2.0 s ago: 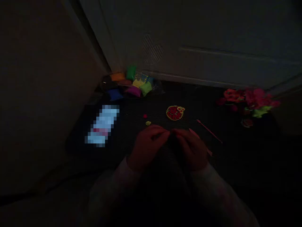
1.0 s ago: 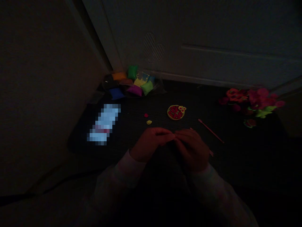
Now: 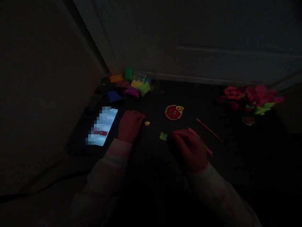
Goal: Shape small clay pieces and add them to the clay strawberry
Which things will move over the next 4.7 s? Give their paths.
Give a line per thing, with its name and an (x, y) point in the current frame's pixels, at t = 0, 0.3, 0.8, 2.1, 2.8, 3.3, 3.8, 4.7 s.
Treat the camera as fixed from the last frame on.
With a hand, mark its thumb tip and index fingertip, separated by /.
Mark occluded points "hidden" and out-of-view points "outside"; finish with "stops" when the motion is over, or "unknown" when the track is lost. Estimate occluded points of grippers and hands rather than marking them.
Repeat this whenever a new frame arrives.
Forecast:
small red clay lump: hidden hidden (143, 116) (137, 120) stops
left hand: (145, 117)/(146, 117) (145, 116)/(145, 114) (142, 115)/(144, 113) (127, 119)/(156, 110) (126, 119)/(154, 110) (126, 120)/(156, 110) (124, 120)/(155, 110) (127, 119)/(158, 112)
right hand: (175, 136)/(172, 134) (174, 138)/(174, 139) (178, 135)/(174, 130) (156, 183)/(150, 159) (155, 190)/(148, 161) (156, 189)/(150, 160) (161, 188)/(152, 160) (159, 187)/(149, 166)

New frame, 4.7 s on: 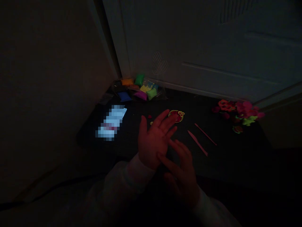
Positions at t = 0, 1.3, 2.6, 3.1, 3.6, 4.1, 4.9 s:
left hand: (143, 115)/(168, 111) (142, 120)/(166, 117) (163, 135)/(164, 135) (163, 136)/(164, 136) (165, 137)/(164, 138) (164, 137)/(164, 137) (167, 135)/(165, 132)
right hand: (166, 172)/(159, 154) (161, 157)/(159, 154) (171, 137)/(169, 136) (170, 137)/(168, 137) (169, 136)/(168, 138) (170, 137)/(167, 136) (170, 134)/(170, 135)

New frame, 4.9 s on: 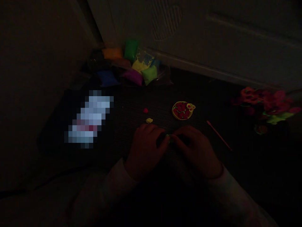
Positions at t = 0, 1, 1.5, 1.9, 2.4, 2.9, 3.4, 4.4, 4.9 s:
green clay leaf: (168, 138) (176, 113) (174, 105) (179, 111) (178, 113) (177, 113) (176, 118) stops
left hand: (168, 139)/(166, 133) (178, 114)/(174, 106) (177, 108)/(171, 98) (180, 112)/(173, 102) (178, 108)/(171, 105) (176, 113)/(172, 105) (175, 117)/(173, 109) stops
right hand: (173, 137)/(173, 137) (212, 95)/(201, 94) (206, 99)/(195, 102) (206, 100)/(195, 101) (205, 101)/(194, 101) (204, 101)/(194, 103) (204, 102)/(193, 102) (202, 102)/(193, 103) (200, 102)/(191, 103)

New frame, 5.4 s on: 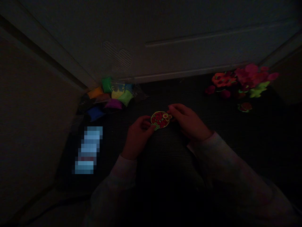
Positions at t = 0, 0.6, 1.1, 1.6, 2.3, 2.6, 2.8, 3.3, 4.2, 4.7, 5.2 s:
green clay leaf: (156, 127) (155, 126) (155, 128) (155, 128) (157, 131) (157, 132) (158, 133) (152, 123) (157, 131) (157, 129) (152, 125)
left hand: (156, 126)/(152, 118) (157, 127)/(154, 121) (157, 129)/(155, 125) (157, 130)/(155, 123) (157, 132)/(158, 128) (158, 133)/(158, 130) (158, 134)/(158, 130) (154, 125)/(152, 124) (160, 132)/(158, 128) (159, 129)/(156, 124) (156, 125)/(152, 119)

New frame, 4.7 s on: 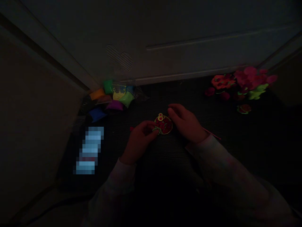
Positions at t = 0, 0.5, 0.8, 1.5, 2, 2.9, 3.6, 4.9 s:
green clay leaf: (157, 131) (153, 126) (152, 127) (156, 127) (155, 129) (160, 126) (163, 117) (164, 117)
left hand: (160, 130)/(156, 125) (156, 126)/(152, 120) (156, 128)/(153, 123) (158, 128)/(155, 125) (154, 129)/(153, 123) (162, 126)/(158, 117) (154, 119)/(155, 112) (155, 121)/(156, 113)
right hand: (168, 110)/(166, 107) (169, 112)/(168, 108) (168, 113)/(167, 108) (167, 113)/(166, 108) (167, 113)/(166, 109) (162, 125)/(160, 125) (164, 115)/(164, 117) (165, 114)/(164, 115)

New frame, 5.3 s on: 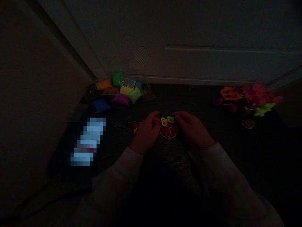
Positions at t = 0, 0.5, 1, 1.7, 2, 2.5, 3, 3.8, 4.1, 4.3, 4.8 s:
small red clay lump: (135, 125) (135, 125) (135, 125) (135, 125) (135, 125) hidden hidden (132, 124) (128, 122) (126, 123) (123, 127)
left hand: (158, 124)/(160, 113) (161, 124)/(163, 115) (162, 125)/(164, 116) (161, 124)/(163, 116) (160, 125)/(163, 116) (137, 117)/(137, 110) (136, 123)/(136, 116) (135, 127)/(139, 118) (133, 125)/(134, 114) (128, 119)/(128, 109) (124, 116)/(124, 109)
right hand: (176, 117)/(171, 115) (172, 123)/(171, 124) (172, 123)/(172, 124) (172, 123)/(172, 124) (172, 124)/(172, 125) (173, 123)/(173, 123) (175, 119)/(174, 117) (144, 153)/(141, 144) (133, 131)/(134, 128) (133, 131)/(134, 127) (157, 158)/(154, 150)

